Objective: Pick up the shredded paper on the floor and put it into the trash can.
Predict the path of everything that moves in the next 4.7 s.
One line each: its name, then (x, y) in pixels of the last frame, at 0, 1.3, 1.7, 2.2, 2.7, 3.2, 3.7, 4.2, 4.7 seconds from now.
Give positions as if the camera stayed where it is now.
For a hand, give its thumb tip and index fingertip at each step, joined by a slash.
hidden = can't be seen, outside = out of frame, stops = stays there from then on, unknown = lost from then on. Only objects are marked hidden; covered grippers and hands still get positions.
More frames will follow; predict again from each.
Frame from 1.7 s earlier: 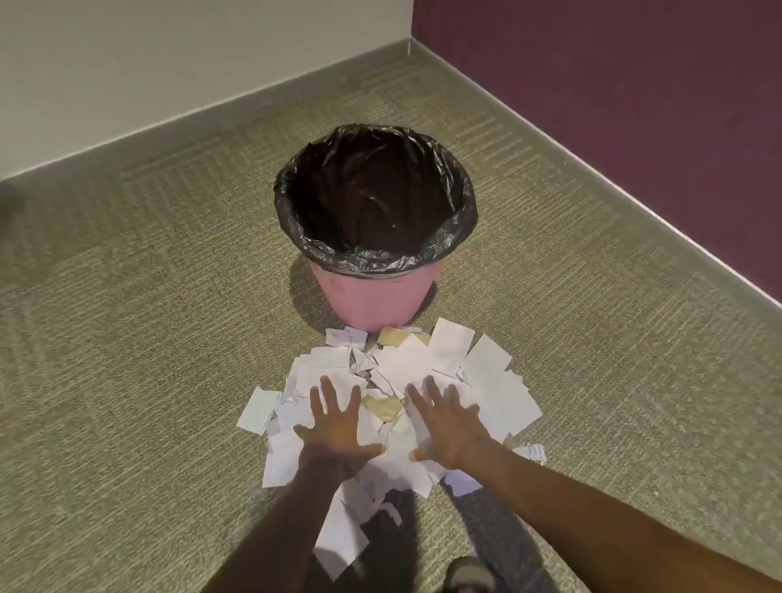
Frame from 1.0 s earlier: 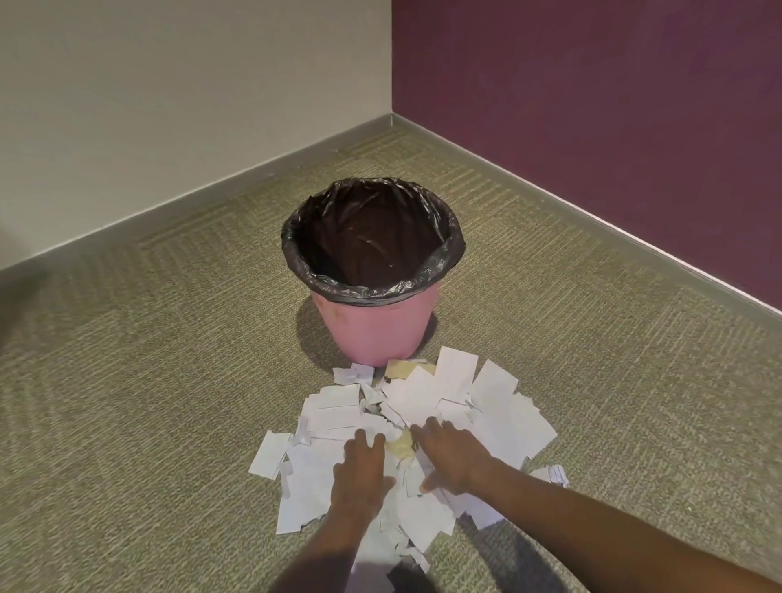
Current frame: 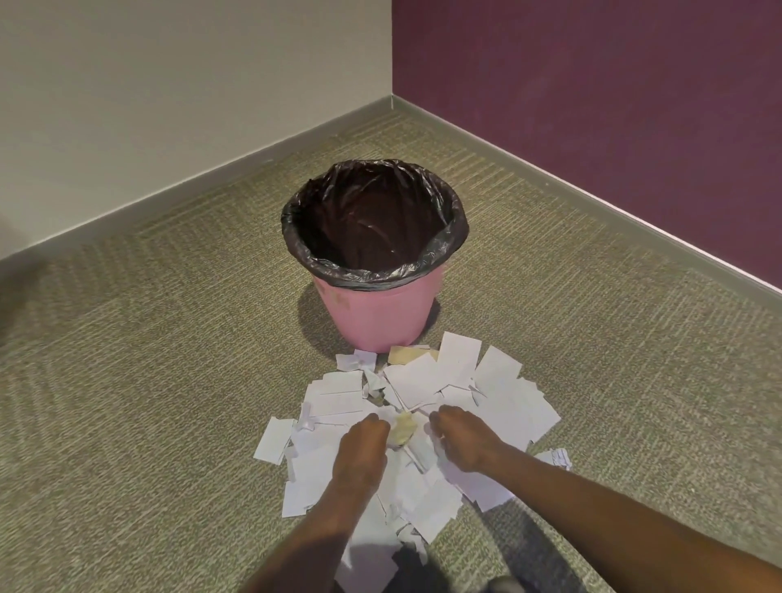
bunch of white and yellow paper scraps: (402, 430) (371, 341) (336, 188) hidden hidden hidden hidden hidden hidden
bunch of white paper scraps: (430, 440) (431, 350) (402, 188) hidden hidden hidden hidden hidden hidden
bunch of white paper scraps: hidden hidden hidden hidden hidden (330, 452) (357, 469) (371, 471) (375, 476)
bunch of white paper scraps: hidden hidden hidden hidden hidden (458, 436) (432, 465) (414, 481) (417, 473)
left hand: (371, 441)/(378, 438) (348, 369)/(350, 383) (316, 188)/(319, 182) (353, 210)/(349, 209) (344, 379)/(331, 378) (370, 500)/(354, 442) (348, 482)/(360, 466) (398, 531)/(385, 454) (360, 503)/(375, 482)
right hand: (438, 435)/(438, 430) (443, 364)/(434, 353) (404, 219)/(408, 200) (408, 209)/(405, 209) (435, 380)/(433, 380) (461, 476)/(451, 421) (454, 461)/(442, 448) (437, 526)/(405, 448) (442, 485)/(415, 455)

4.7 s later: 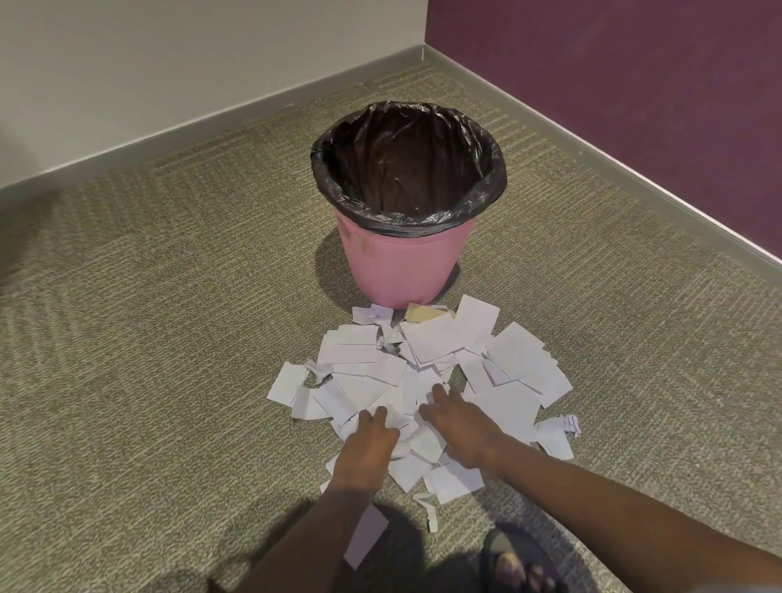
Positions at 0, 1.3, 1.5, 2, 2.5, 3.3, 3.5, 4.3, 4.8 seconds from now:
bunch of white paper scraps: (386, 425) (360, 116) (377, 100) hidden hidden hidden hidden hidden hidden
bunch of white paper scraps: (428, 425) (438, 97) (432, 101) (421, 132) hidden hidden hidden hidden hidden
bunch of white paper scraps: hidden hidden (351, 343) (351, 343) (351, 343) (356, 344) (376, 350) (406, 327) (364, 127)
bunch of white paper scraps: (433, 335) (433, 335) (433, 335) (433, 335) (433, 335) (416, 339) (418, 341) (449, 324) (459, 139)
left hand: (370, 448)/(385, 431) (354, 113)/(362, 89) (370, 116)/(373, 94) (397, 174)/(394, 117) (299, 282)/(297, 291) (379, 384)/(374, 343) (377, 374)/(376, 353) (383, 330)/(389, 319) (337, 158)/(337, 145)
right hand: (452, 439)/(427, 409) (453, 103)/(459, 82) (449, 108)/(450, 91) (443, 163)/(440, 122) (456, 257)/(445, 267) (429, 361)/(402, 321) (428, 350)/(407, 320) (459, 304)/(449, 298) (490, 99)/(473, 95)

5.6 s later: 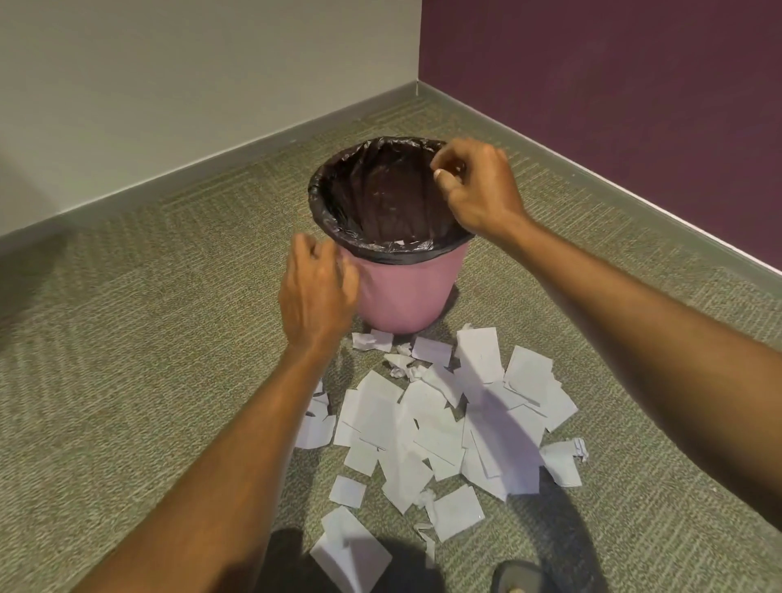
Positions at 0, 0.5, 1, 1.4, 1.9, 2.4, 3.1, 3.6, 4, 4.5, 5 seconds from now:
bunch of white paper scraps: (373, 408) (373, 408) (382, 406) (404, 409) (414, 419) (391, 221) hidden hidden hidden hidden hidden
bunch of white paper scraps: (480, 355) (475, 357) (468, 359) (461, 373) (464, 381) (476, 255) hidden hidden hidden hidden hidden
bunch of white paper scraps: (373, 341) (373, 341) (373, 341) (373, 341) (373, 341) (373, 341) (373, 341) (373, 341) (380, 340) (384, 344) (378, 371)
bunch of white paper scraps: hidden hidden hidden hidden hidden (432, 352) (432, 352) (432, 352) (408, 358) (406, 371) (441, 388)
left hand: (345, 260)/(334, 255) (423, 431)/(395, 369) (412, 445)/(407, 399) (397, 427)/(401, 410) (407, 417)/(411, 414) (394, 221)/(400, 209) (390, 158)/(367, 157) (342, 355)/(339, 366) (380, 350)/(366, 330) (383, 367)/(392, 351) (369, 381)/(366, 395)
right hand: (440, 173)/(433, 168) (476, 385)/(471, 335) (464, 392)/(455, 336) (468, 375)/(457, 353) (463, 375)/(454, 349) (469, 238)/(473, 220) (439, 151)/(445, 167) (449, 336)/(459, 340) (398, 384)/(398, 337) (422, 377)/(406, 362) (447, 383)/(435, 384)

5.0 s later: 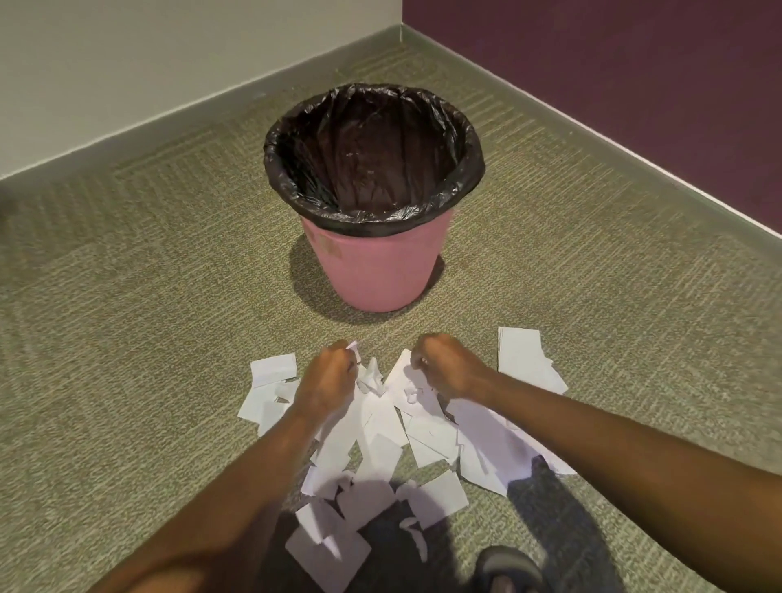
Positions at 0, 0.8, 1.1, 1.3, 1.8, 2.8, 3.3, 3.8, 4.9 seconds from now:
bunch of white paper scraps: (354, 355) (387, 371) (387, 380) (388, 384) (378, 292) hidden hidden hidden hidden
bunch of white paper scraps: (423, 370) (470, 391) (461, 393) (459, 395) (457, 343) (399, 143) hidden hidden hidden
left hand: (346, 364)/(343, 380) (391, 406)/(385, 376) (375, 400)/(381, 391) (376, 396)/(379, 392) (380, 310)/(373, 314) (320, 136)/(320, 135) (307, 328)/(297, 321) (376, 481)/(360, 400) (408, 470)/(384, 388)
right hand: (430, 364)/(417, 366) (466, 461)/(458, 385) (474, 426)/(444, 391) (474, 403)/(453, 393) (469, 328)/(463, 348) (369, 97)/(374, 81) (432, 161)/(434, 187) (481, 455)/(457, 374) (479, 403)/(468, 396)

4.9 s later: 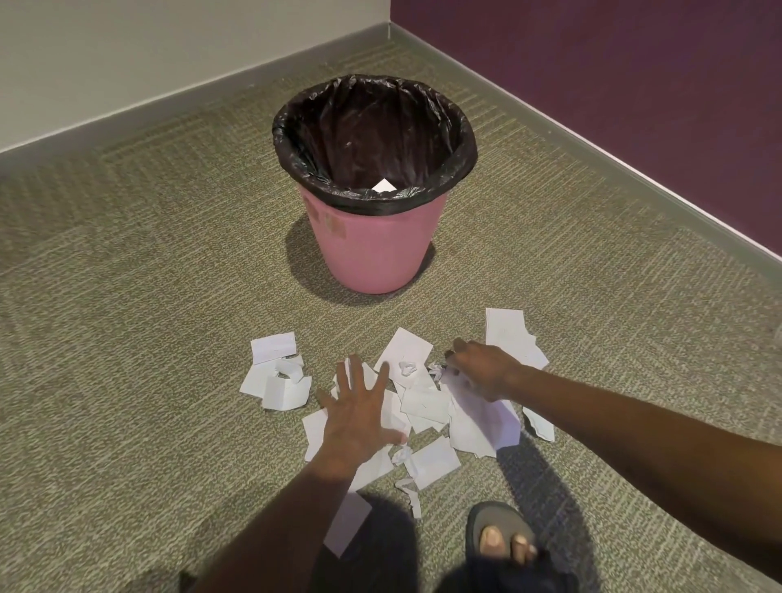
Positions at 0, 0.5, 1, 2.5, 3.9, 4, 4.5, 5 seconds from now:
bunch of white paper scraps: (364, 403) (363, 402) (381, 407) (345, 134) hidden hidden hidden hidden
bunch of white paper scraps: (474, 405) (473, 400) (473, 390) (425, 138) hidden hidden hidden hidden
bunch of white paper scraps: (276, 372) (276, 372) (276, 372) (276, 372) (286, 372) (293, 376) (297, 396) (299, 386)
white paper scrap: (403, 352) (403, 352) (403, 352) (403, 352) (390, 363) (388, 365) (398, 373) (399, 362)
left hand: (405, 436)/(381, 363) (379, 419)/(378, 380) (368, 401)/(375, 404) (340, 130)/(317, 103) (298, 409)/(298, 337) (303, 413)/(302, 346) (301, 398)/(315, 378) (311, 352)/(316, 354)
right hand: (470, 374)/(460, 368) (467, 374)/(461, 369) (472, 360)/(466, 361) (434, 125)/(436, 118) (379, 384)/(328, 337) (385, 386)/(334, 339) (399, 375)/(376, 359) (385, 362)/(373, 339)

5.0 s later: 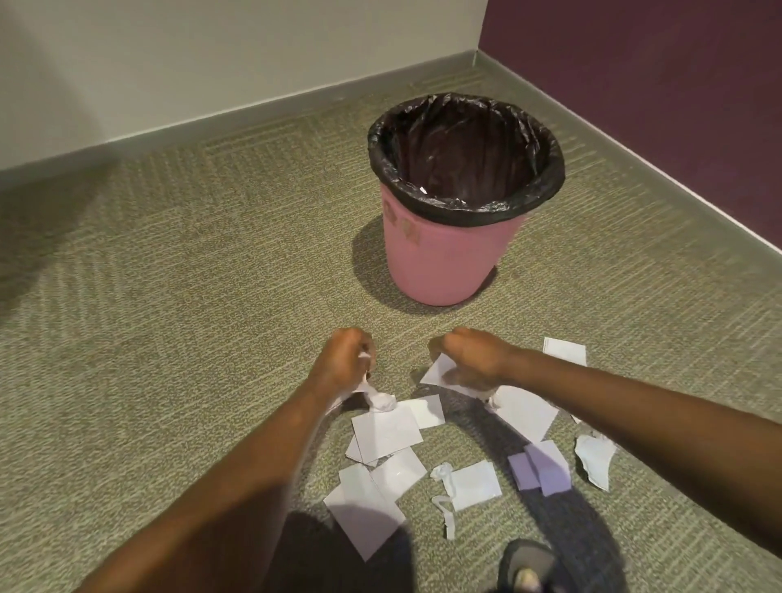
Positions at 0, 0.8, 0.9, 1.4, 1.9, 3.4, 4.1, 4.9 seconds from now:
bunch of white paper scraps: (360, 379) (450, 140) hidden hidden hidden hidden hidden hidden
bunch of white paper scraps: (397, 424) (397, 424) (397, 424) (397, 424) (406, 418) (415, 421) (452, 329) hidden
bunch of white paper scraps: (523, 412) (523, 412) (523, 412) (523, 412) (506, 400) hidden (493, 352) (485, 136)
left hand: (368, 351)/(373, 354) (454, 105)/(443, 97) (456, 115)/(439, 102) (418, 295)/(411, 301) (426, 441)/(426, 399) (405, 415)/(418, 407) (429, 337)/(434, 346) (456, 107)/(433, 108)
right hand: (440, 372)/(430, 348) (498, 117)/(500, 137) (499, 128)/(498, 142) (498, 335)/(498, 335) (492, 427)/(494, 387) (507, 403)/(492, 384) (503, 338)/(492, 317) (479, 139)/(490, 115)

